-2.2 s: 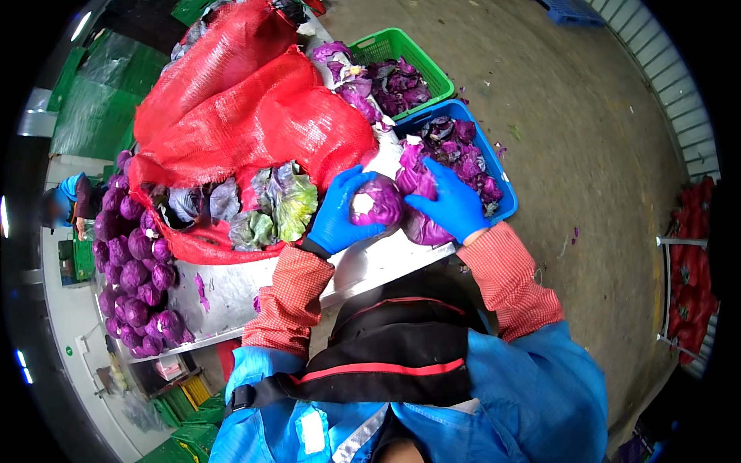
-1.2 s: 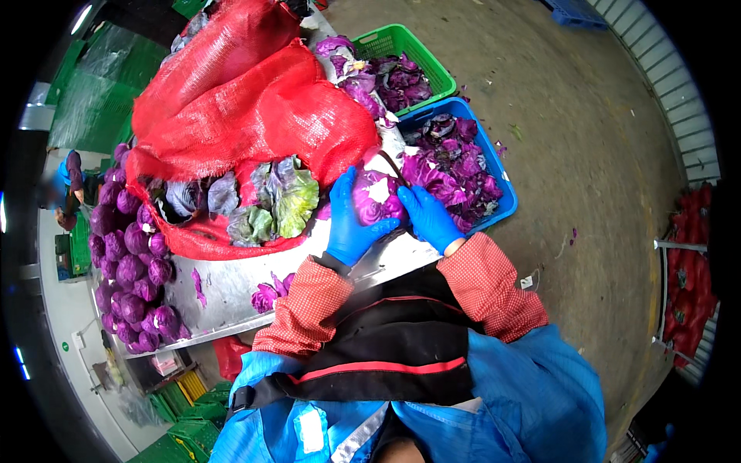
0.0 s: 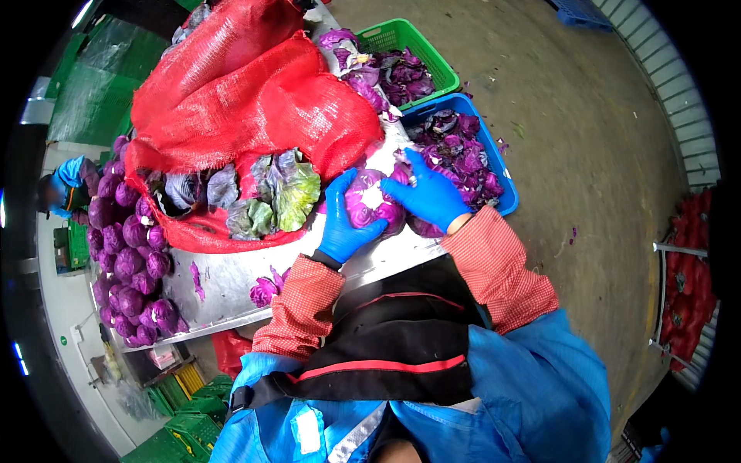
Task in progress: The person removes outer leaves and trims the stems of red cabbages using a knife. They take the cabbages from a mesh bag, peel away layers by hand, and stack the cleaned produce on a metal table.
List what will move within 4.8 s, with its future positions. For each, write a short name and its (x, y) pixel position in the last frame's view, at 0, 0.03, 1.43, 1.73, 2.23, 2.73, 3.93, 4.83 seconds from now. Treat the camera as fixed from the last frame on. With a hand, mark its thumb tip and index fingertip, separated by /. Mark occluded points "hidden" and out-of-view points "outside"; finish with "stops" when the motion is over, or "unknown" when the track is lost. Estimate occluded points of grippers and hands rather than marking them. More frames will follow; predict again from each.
trimmed red cabbage: (375, 203) (374, 202) (369, 189) (374, 185) (362, 187) (355, 188) (383, 170) (373, 190)
small curved knife: hidden hidden hidden (381, 172) (391, 166) (401, 160) (401, 163) (402, 153)
left hand: (383, 224)/(350, 174) (384, 223)/(350, 174) (380, 208)/(342, 162) (388, 206)/(354, 155) (367, 206)/(344, 157) (355, 205)/(329, 162) (400, 177)/(356, 144) (383, 210)/(343, 165)
right hand: (395, 182)/(410, 159) (391, 187)/(405, 161) (403, 175)/(405, 159) (400, 181)/(401, 170) (400, 181)/(412, 151) (394, 186)/(406, 159) (422, 184)/(426, 183) (394, 164)/(401, 150)

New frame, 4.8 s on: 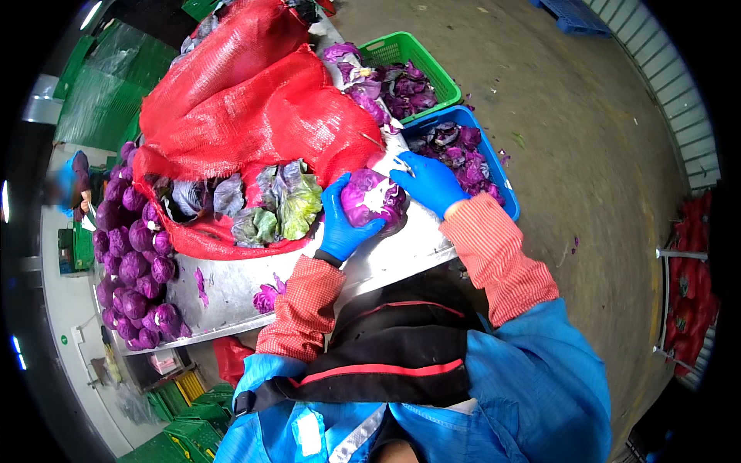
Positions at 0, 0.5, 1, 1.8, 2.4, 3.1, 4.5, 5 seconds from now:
trimmed red cabbage: (373, 200) (367, 195) (376, 205) (364, 203) (369, 199) (365, 203) (349, 223) (368, 207)
small curved knife: (401, 164) (404, 174) hidden hidden (354, 164) (393, 171) (364, 187) (387, 171)
left hand: (382, 220)/(343, 176) (379, 213)/(338, 175) (382, 227)/(346, 180) (365, 225)/(334, 180) (383, 221)/(348, 170) (370, 203)/(343, 168) (352, 265)/(310, 206) (378, 232)/(338, 181)
right hand: (392, 175)/(400, 162) (424, 186)/(429, 189) (405, 164)/(416, 162) (415, 196)/(425, 182) (384, 191)/(371, 162) (389, 195)/(401, 169) (375, 198)/(368, 215) (396, 194)/(392, 184)

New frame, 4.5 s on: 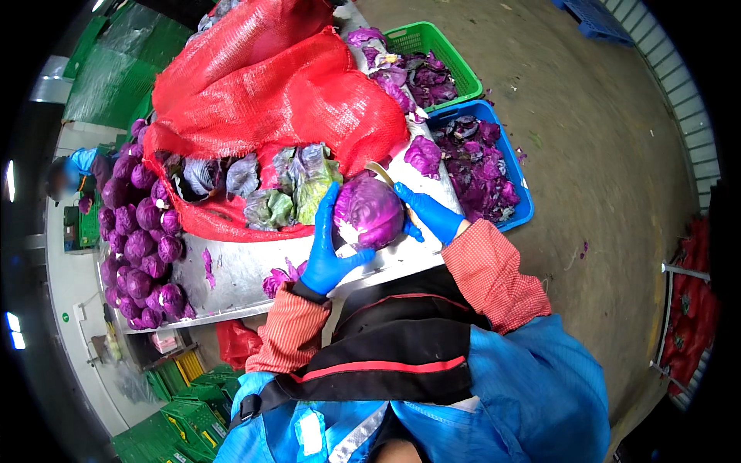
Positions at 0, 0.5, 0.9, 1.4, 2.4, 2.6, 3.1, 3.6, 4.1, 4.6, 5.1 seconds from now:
trimmed red cabbage: (368, 212) (388, 197) (394, 188) (392, 196) (379, 210) (390, 210) (384, 211) (376, 207) (362, 196) (363, 202) (357, 213)
small curved knife: (384, 176) (408, 161) (412, 180) hidden hidden hidden (424, 157) (427, 156) (430, 155) (434, 153) (443, 126)
left hand: (369, 255)/(329, 191) (397, 222)/(358, 167) (407, 193)/(367, 158) (405, 216)/(370, 167) (400, 235)/(361, 186) (409, 235)/(374, 185) (398, 235)/(355, 187) (385, 221)/(346, 187) (317, 193)/(352, 180) (315, 197)/(358, 185) (351, 207)/(384, 195)
right hand: (396, 188)/(387, 205) (416, 185)/(412, 174) (432, 199)/(437, 200) (408, 177)/(423, 149) (395, 208)/(395, 176) (402, 211)/(402, 179) (415, 186)/(432, 162) (427, 207)/(435, 180) (407, 201)/(411, 157) (427, 190)/(432, 180) (431, 170)/(437, 151)

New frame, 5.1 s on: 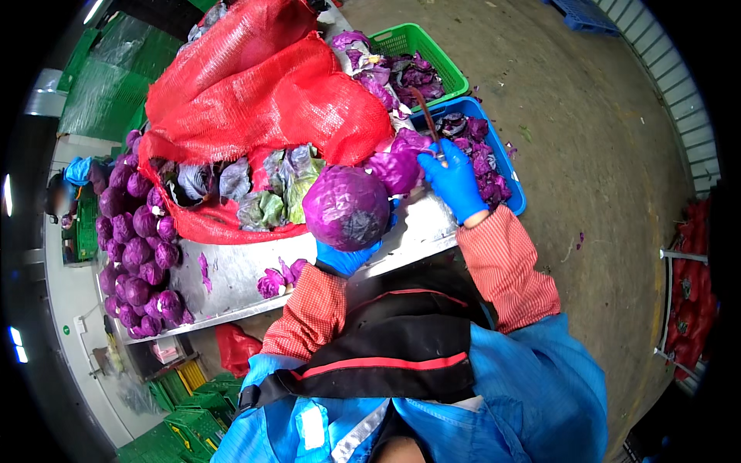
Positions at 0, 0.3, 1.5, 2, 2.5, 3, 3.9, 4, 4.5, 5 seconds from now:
trimmed red cabbage: (346, 208) (354, 201) (363, 210) (376, 187) (376, 185) (376, 195) (361, 205) (362, 209) (358, 213) (337, 212)
small curved knife: (427, 119) (379, 145) (386, 187) (390, 181) (391, 171) (392, 161) (345, 177) (339, 179) (377, 175) (413, 146)
left hand: (341, 203)/(372, 190) (322, 197)/(369, 193) (375, 230)/(333, 190) (390, 191)/(355, 160) (391, 204)/(352, 160) (388, 215)/(347, 169) (371, 225)/(339, 183) (370, 229)/(340, 181) (363, 232)/(336, 185) (303, 208)/(330, 194)
right hand: (417, 163)/(422, 145) (392, 195)/(392, 156) (393, 210)/(397, 216) (414, 199)/(417, 197) (388, 170)/(405, 148) (386, 194)/(399, 168) (367, 201)/(370, 168) (367, 191)/(368, 169) (376, 200)/(379, 190) (413, 184)/(416, 165)

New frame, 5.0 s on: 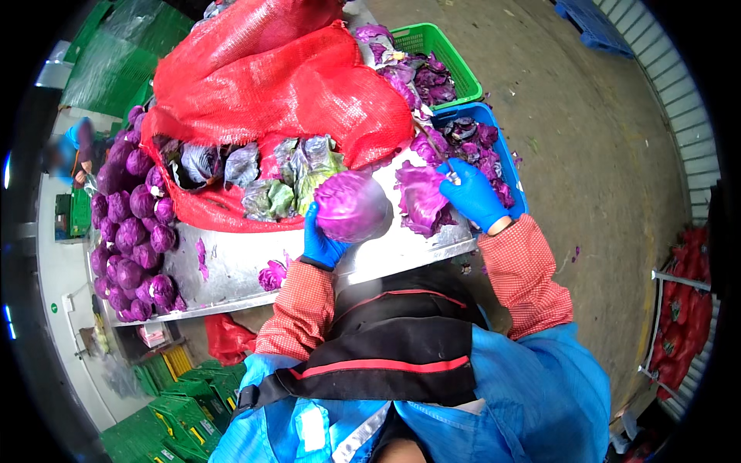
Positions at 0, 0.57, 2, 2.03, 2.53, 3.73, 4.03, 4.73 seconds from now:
trimmed red cabbage: (351, 207) (325, 209) hidden hidden hidden hidden hidden hidden
small curved knife: (435, 148) (335, 154) (307, 182) (306, 183) (253, 169) (396, 162) (390, 163) (374, 166)
red cabbage with grey-blue outer leaves: (200, 163) (200, 163) (215, 158) (212, 160) (216, 178) (377, 200) (369, 200) (355, 195)
left hand: (316, 200)/(344, 188) (273, 211)/(315, 194) (222, 140)/(210, 128) (216, 136)/(202, 126) (208, 170)/(196, 165) (370, 204)/(363, 187) (362, 206)/(337, 172) (365, 206)/(329, 166)
right hand: (432, 186)/(436, 168) (346, 200)/(348, 166) (303, 207)/(303, 207) (306, 207)/(306, 208) (256, 186)/(259, 191) (400, 180)/(399, 186) (404, 209)/(401, 200) (389, 196)/(385, 183)

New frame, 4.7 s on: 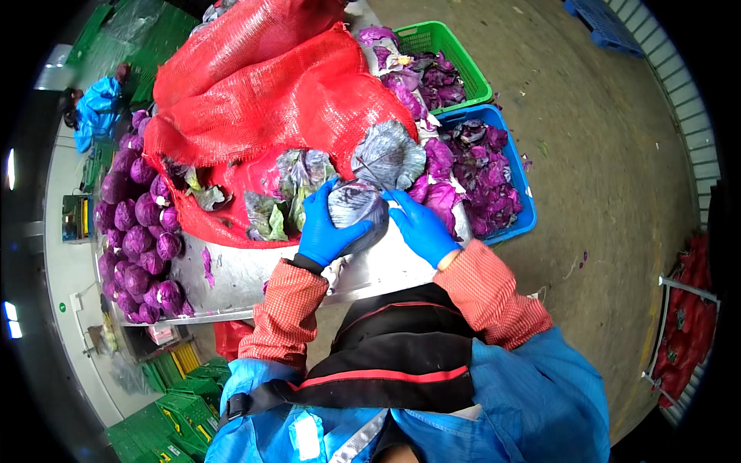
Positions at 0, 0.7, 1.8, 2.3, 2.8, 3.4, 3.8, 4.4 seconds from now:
small curved knife: (376, 182) hidden (448, 160) (438, 181) (426, 206) (431, 166) hidden hidden
red cabbage with grey-blue outer leaves: (357, 211) (358, 211) (373, 221) (395, 216) (404, 219) (377, 219) (404, 215) (408, 215)
left hand: (366, 223)/(330, 181) (369, 221)/(334, 183) (357, 222)/(340, 202) (406, 231)/(378, 185) (418, 237)/(387, 188) (373, 230)/(341, 210) (413, 239)/(393, 185) (422, 236)/(391, 183)
right hand: (391, 213)/(387, 198) (392, 219)/(393, 220) (447, 184)/(454, 174) (420, 210)/(421, 198) (421, 212)/(429, 202) (426, 181)/(441, 165) (413, 209)/(416, 181) (427, 209)/(437, 198)

